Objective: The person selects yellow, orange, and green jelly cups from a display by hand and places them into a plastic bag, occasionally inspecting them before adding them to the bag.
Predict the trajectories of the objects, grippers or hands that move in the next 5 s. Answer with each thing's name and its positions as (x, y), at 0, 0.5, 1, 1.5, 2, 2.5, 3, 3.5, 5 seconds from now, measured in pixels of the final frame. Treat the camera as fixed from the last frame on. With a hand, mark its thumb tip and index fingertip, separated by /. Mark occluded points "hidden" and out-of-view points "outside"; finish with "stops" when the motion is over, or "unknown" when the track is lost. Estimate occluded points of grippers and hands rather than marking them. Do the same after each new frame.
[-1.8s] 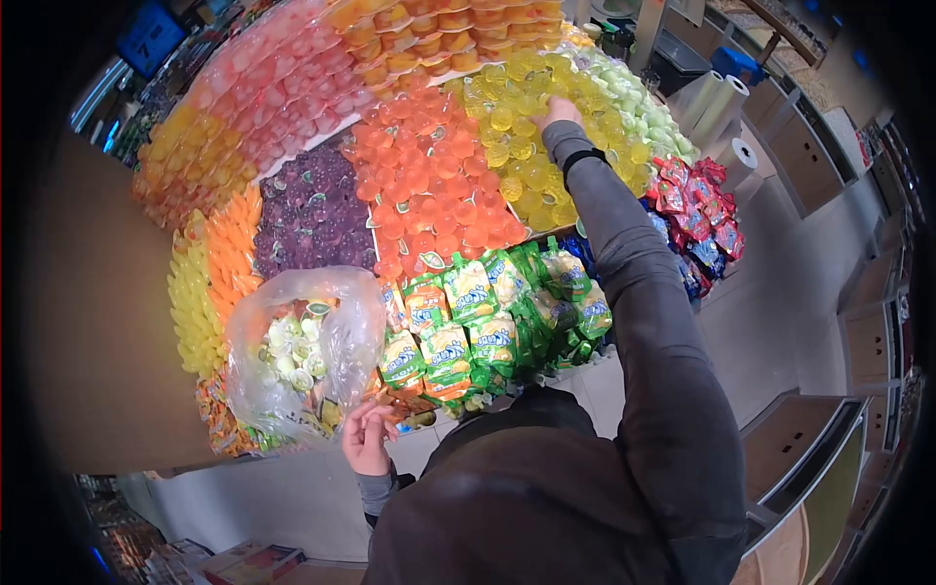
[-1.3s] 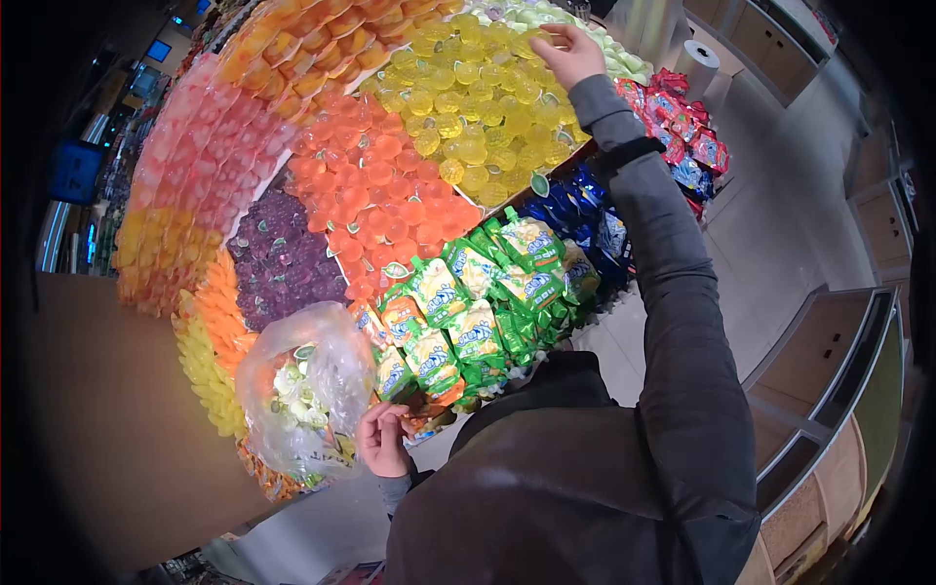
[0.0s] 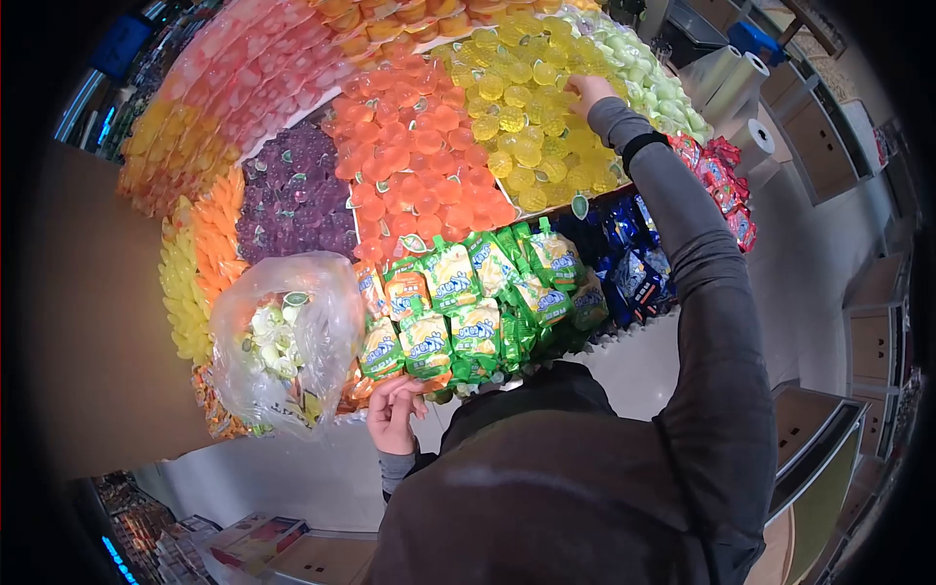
pale green jelly cup: hidden hidden hidden hidden hidden (249, 387) (249, 399) (249, 411) (544, 412)
pale green jelly cup: hidden hidden hidden hidden hidden hidden (292, 359) (266, 403) (693, 154)
left hand: (401, 392)/(401, 379) (394, 404)/(395, 390) (341, 407)/(341, 392) (272, 373)/(259, 353) (282, 366)/(268, 347) (230, 386)/(237, 368) (302, 369)/(287, 352) (266, 415)/(258, 397) (541, 383)/(556, 351)
right hand: (574, 105)/(567, 90) (579, 106)/(563, 87) (590, 110)/(566, 92) (303, 379)/(284, 374) (466, 476)/(472, 469) (544, 498)/(548, 495) (553, 531)/(557, 528) (405, 481)/(397, 464) (689, 166)/(693, 150)

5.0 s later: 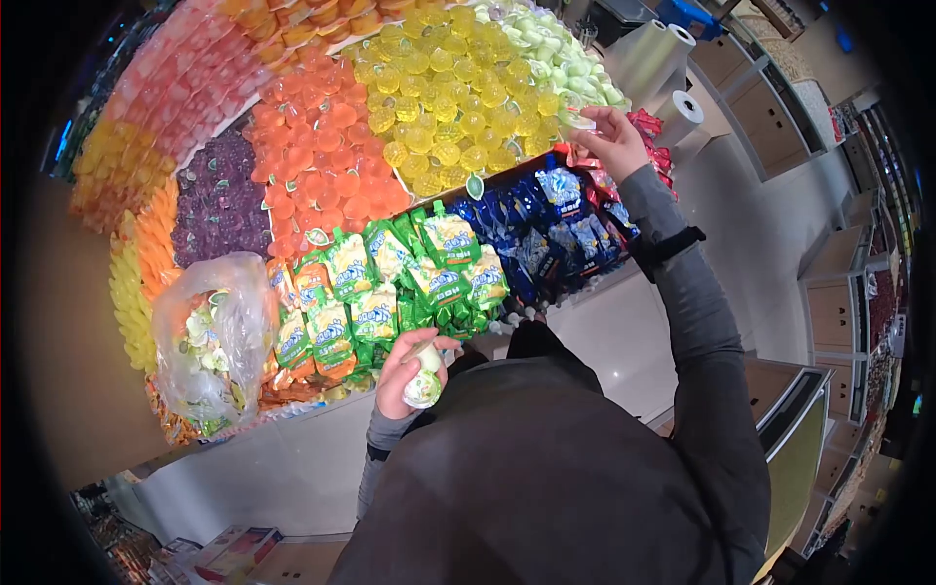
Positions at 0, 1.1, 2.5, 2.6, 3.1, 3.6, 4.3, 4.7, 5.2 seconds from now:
pale green jelly cup: (423, 389) (593, 247) (583, 226) (586, 220) (587, 96) (557, 68) hidden hidden hidden
pale green jelly cup: (427, 355) (600, 214) hidden hidden hidden hidden hidden hidden hidden
left hand: (415, 360)/(433, 328) (582, 220)/(574, 201) (581, 235)/(566, 208) (590, 230)/(569, 203) (586, 230)/(564, 209) (567, 264)/(539, 244) (475, 396)/(448, 376) (381, 518)/(362, 506) (315, 502)/(298, 488)
right hand: (574, 132)/(581, 116) (616, 219)/(585, 197) (585, 99)/(569, 82) (612, 149)/(588, 130) (591, 105)/(584, 84) (557, 66)/(552, 63) (498, 166)/(483, 158) (378, 472)/(369, 468) (359, 497)/(356, 495)

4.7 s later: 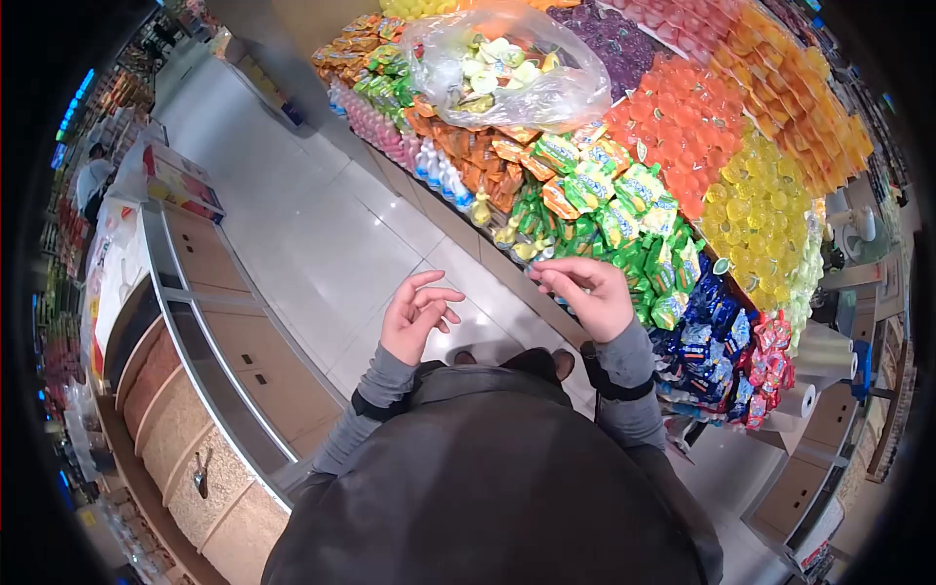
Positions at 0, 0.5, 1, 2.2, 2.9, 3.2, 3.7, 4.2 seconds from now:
pale green jelly cup: hidden hidden hidden (469, 108) (606, 335) (697, 339) (794, 315) (799, 277)
handful of pale green jelly cups: hidden hidden hidden hidden hidden hidden (501, 31) (704, 231)
left hand: (440, 306)/(442, 276) (409, 219)/(413, 195) (466, 68)/(478, 50) (497, 78)/(519, 62) (510, 88)/(531, 70) (507, 86)/(524, 72) (509, 35)/(509, 24) (709, 192)/(712, 205)
right hand: (556, 277)/(545, 266) (441, 270)/(436, 267) (425, 154)/(420, 154) (490, 105)/(474, 101) (615, 340)/(612, 318) (693, 347)/(703, 333) (789, 316)/(792, 315) (794, 284)/(800, 281)

